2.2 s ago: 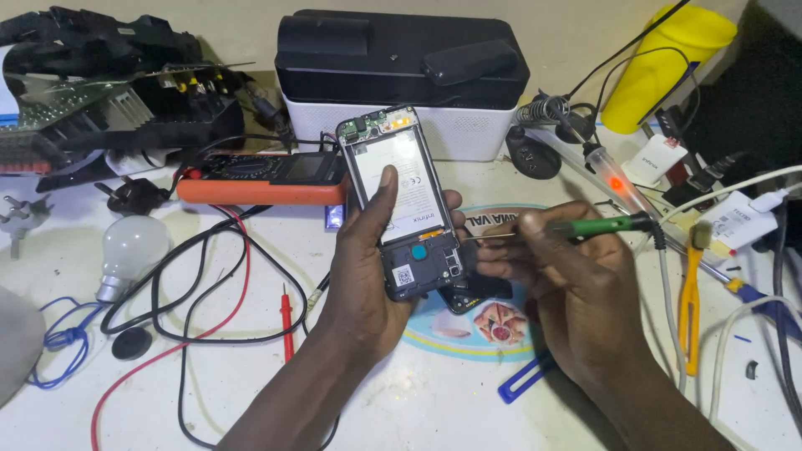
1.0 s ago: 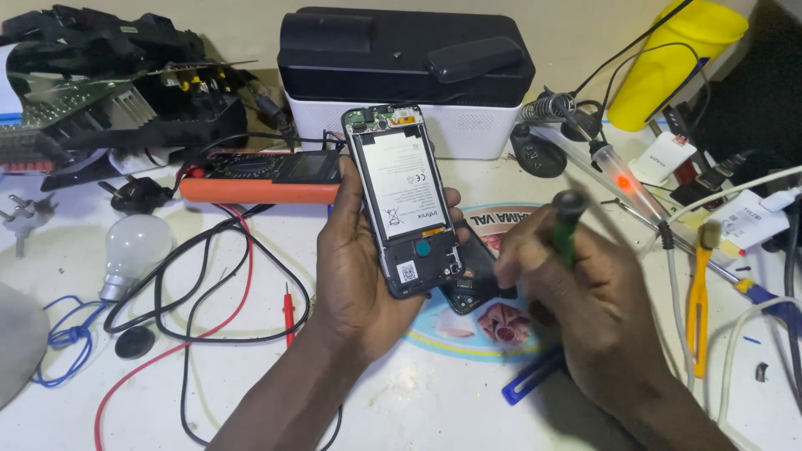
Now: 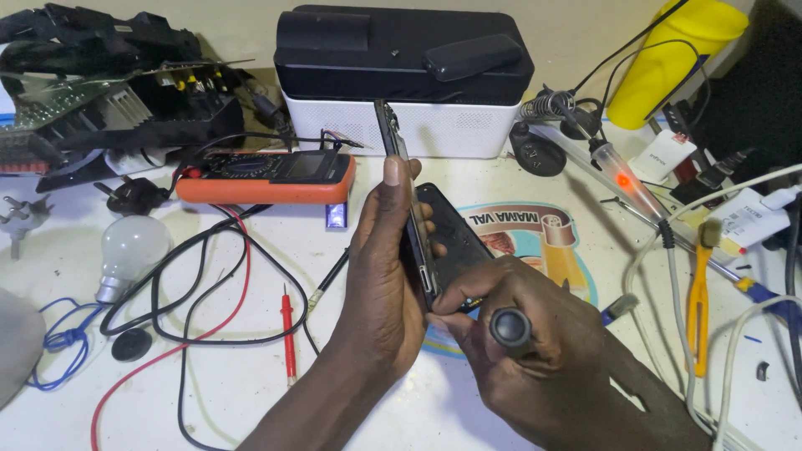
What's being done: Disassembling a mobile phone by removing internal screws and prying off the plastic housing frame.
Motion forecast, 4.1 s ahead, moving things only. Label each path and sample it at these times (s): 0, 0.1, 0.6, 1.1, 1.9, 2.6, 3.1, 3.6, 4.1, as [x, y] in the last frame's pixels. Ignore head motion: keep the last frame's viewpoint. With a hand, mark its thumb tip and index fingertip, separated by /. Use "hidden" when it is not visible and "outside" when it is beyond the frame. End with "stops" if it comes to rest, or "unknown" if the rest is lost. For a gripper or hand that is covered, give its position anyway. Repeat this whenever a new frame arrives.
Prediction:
opened smartphone with exposed battery: [409, 207] [406, 207] [390, 205] [388, 204] [397, 211] [398, 209] [401, 210] [391, 214] [392, 213]
green-handled screwdriver: [510, 330] [520, 314] [552, 288] [530, 298] [516, 321] [523, 321] [487, 338] [510, 325] [516, 318]
left hand: [385, 171]/[419, 163] [371, 167]/[422, 163] [337, 165]/[420, 146] [342, 168]/[417, 144] [354, 177]/[426, 156] [354, 170]/[434, 146] [365, 172]/[434, 151] [340, 178]/[414, 154] [347, 174]/[424, 153]
right hand: [451, 308]/[471, 323] [440, 316]/[469, 323] [454, 289]/[520, 315] [458, 286]/[478, 275] [508, 322]/[500, 328] [459, 293]/[489, 310] [489, 332]/[486, 335] [479, 292]/[483, 312] [461, 292]/[472, 296]

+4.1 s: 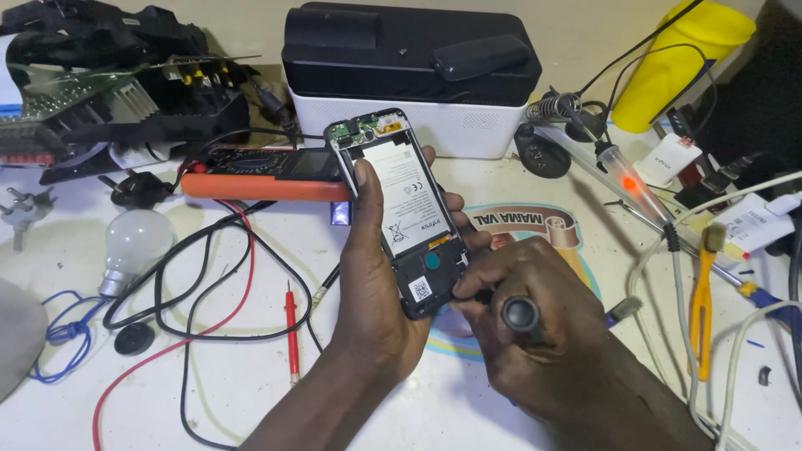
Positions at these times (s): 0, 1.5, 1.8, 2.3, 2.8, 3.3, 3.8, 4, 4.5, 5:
opened smartphone with exposed battery: [399, 212] [416, 209] [424, 209] [466, 228] [440, 224] [460, 237] [480, 238] [481, 237] [433, 228] [405, 205]
green-handled screwdriver: [521, 318] [589, 259] [525, 300] [509, 288] [502, 311] [494, 293] [483, 297] [483, 296] [589, 261] [529, 281]
black plastic housing frame with QR sticker: [431, 278] [436, 284] [441, 284] [456, 306] [445, 294] [451, 314] [459, 327] [460, 329] [444, 292] [424, 276]
left hand: [354, 172]/[431, 152] [351, 164]/[462, 152] [360, 166]/[464, 160] [435, 184]/[517, 202] [389, 174]/[475, 185] [421, 185]/[499, 224] [451, 191]/[524, 261] [452, 193]/[519, 265] [387, 171]/[475, 187] [346, 159]/[446, 154]
right hand: [466, 291]/[477, 295] [489, 298]/[549, 286] [451, 310]/[505, 297] [464, 316]/[482, 276] [459, 316]/[474, 290] [448, 328]/[457, 287] [455, 337]/[480, 322] [463, 334]/[485, 327] [612, 235]/[547, 286] [510, 284]/[540, 267]

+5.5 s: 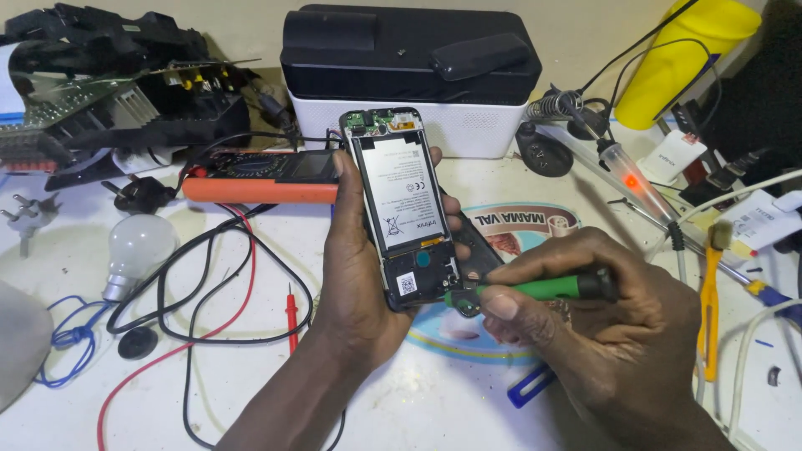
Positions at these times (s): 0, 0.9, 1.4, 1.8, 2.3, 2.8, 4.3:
opened smartphone with exposed battery: [400, 207] [399, 207] [395, 204] [395, 209] [388, 206] [388, 207] [417, 213]
green-handled screwdriver: [516, 292] [508, 298] [492, 303] [497, 295] [503, 284] [510, 284] [571, 249]
black plastic housing frame with QR sticker: [420, 274] [419, 274] [414, 271] [415, 273] [409, 269] [411, 269] [436, 282]
left hand: [337, 158]/[438, 153] [335, 162]/[436, 156] [346, 168]/[418, 157] [348, 173]/[418, 162] [336, 170]/[409, 157] [336, 170]/[411, 159] [355, 166]/[458, 159]
right hand: [496, 296]/[516, 276] [488, 311]/[494, 286] [505, 291]/[536, 336] [523, 270]/[490, 277] [515, 296]/[488, 283] [505, 281]/[491, 279] [470, 311]/[505, 262]

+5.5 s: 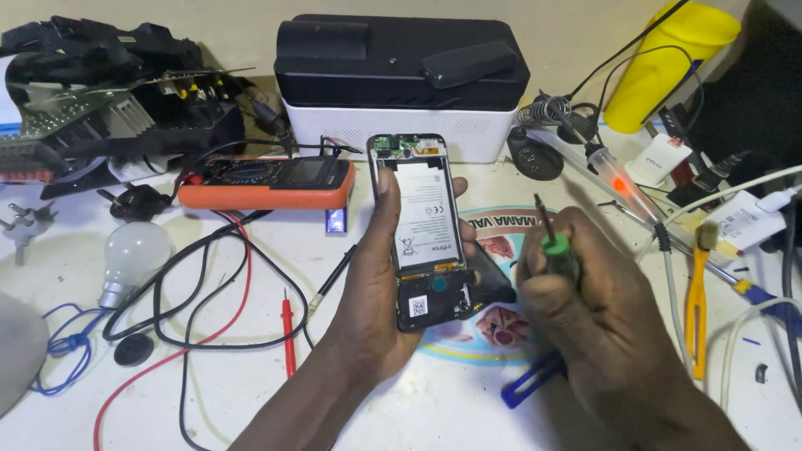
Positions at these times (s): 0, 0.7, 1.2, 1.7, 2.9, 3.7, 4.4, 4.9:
opened smartphone with exposed battery: [420, 231] [366, 214] [365, 215] [365, 216] [363, 215] [363, 212] [367, 213] [375, 217]
green-handled screwdriver: [556, 251] [480, 298] [487, 297] [505, 284] [533, 267] [515, 274] [532, 263] [474, 244]
black plastic housing frame with QR sticker: [435, 297] [397, 268] [396, 268] [396, 266] [394, 262] [395, 268] [398, 270] [414, 268]
left hand: [383, 178]/[459, 186] [395, 193]/[398, 163] [388, 189]/[394, 165] [382, 184]/[389, 162] [377, 181]/[389, 163] [381, 188]/[392, 162] [379, 179]/[398, 159] [375, 177]/[400, 168]
right hand: [534, 269]/[532, 292] [464, 301]/[464, 286] [469, 301]/[469, 289] [486, 282]/[487, 278] [514, 259]/[519, 264] [503, 277]/[493, 283] [512, 274]/[512, 248] [487, 266]/[466, 228]

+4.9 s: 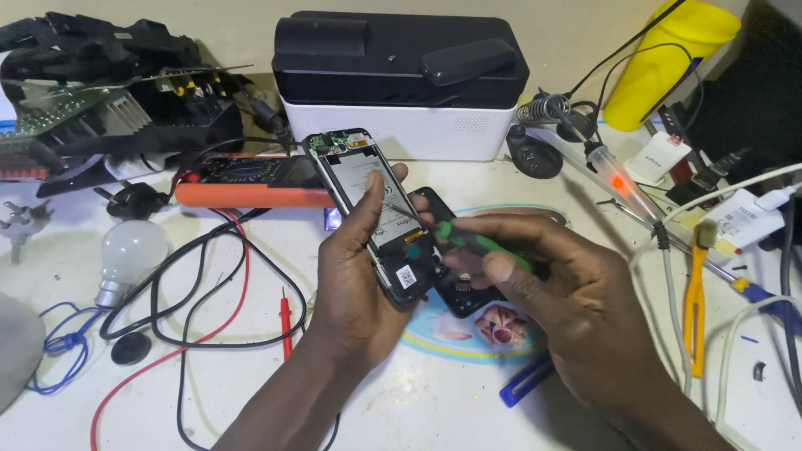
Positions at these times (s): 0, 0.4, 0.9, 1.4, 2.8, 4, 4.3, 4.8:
opened smartphone with exposed battery: [373, 215] [371, 221] [372, 224] [381, 227] [366, 216] [399, 228] stops
green-handled screwdriver: [472, 243] [552, 293] [540, 338] [487, 380] [535, 282] [574, 343] [636, 292] [660, 291]
black plastic housing frame with QR sticker: [412, 267] [433, 263] [432, 267] [429, 277] [418, 264] [446, 285] [437, 279] [436, 280]
left hand: [373, 176]/[399, 167] [390, 183]/[417, 183] [394, 183]/[417, 194] [399, 189]/[425, 196] [389, 192]/[385, 161] [424, 209]/[421, 171] [430, 230]/[413, 161] [434, 243]/[415, 160]
right hand: [486, 265]/[464, 227] [437, 310]/[494, 320] [442, 303]/[501, 327] [458, 326]/[484, 360] [476, 273]/[485, 273] [472, 298]/[538, 314] [489, 275]/[574, 292] [488, 280]/[570, 293]

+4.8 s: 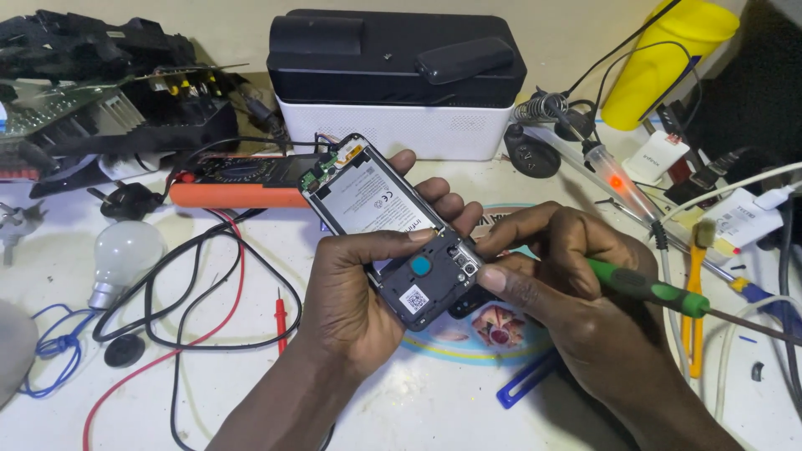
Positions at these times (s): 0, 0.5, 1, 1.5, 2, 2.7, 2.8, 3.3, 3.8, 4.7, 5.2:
opened smartphone with exposed battery: [390, 229] [389, 231] [372, 219] [368, 213] [353, 219] [355, 224] [356, 224] [342, 218] [339, 215] [327, 213] [328, 213]
green-handled screwdriver: [657, 292] [668, 309] [632, 308] [559, 325] [611, 264] [607, 258] [604, 263] [483, 391] [565, 202] [558, 270] [552, 275]
black plastic housing frame with QR sticker: [431, 281] [431, 283] [445, 275] [457, 244] [479, 243] [482, 246] [481, 246] [417, 253] [410, 272] [397, 268] [400, 273]
left hand: [429, 243]/[410, 159] [432, 241]/[413, 157] [447, 224]/[391, 150] [414, 200]/[391, 168] [403, 199]/[360, 150] [410, 204]/[372, 155] [412, 209]/[373, 155] [376, 188]/[364, 163] [379, 192]/[382, 150] [357, 184]/[368, 150] [363, 186]/[376, 155]
right hand: [483, 280]/[566, 294] [491, 285]/[578, 304] [486, 279]/[560, 304] [471, 272]/[468, 253] [498, 275]/[538, 273] [498, 275]/[540, 277] [501, 280]/[537, 277] [419, 314]/[469, 345] [587, 192]/[534, 237] [531, 255]/[548, 255] [520, 264]/[535, 264]

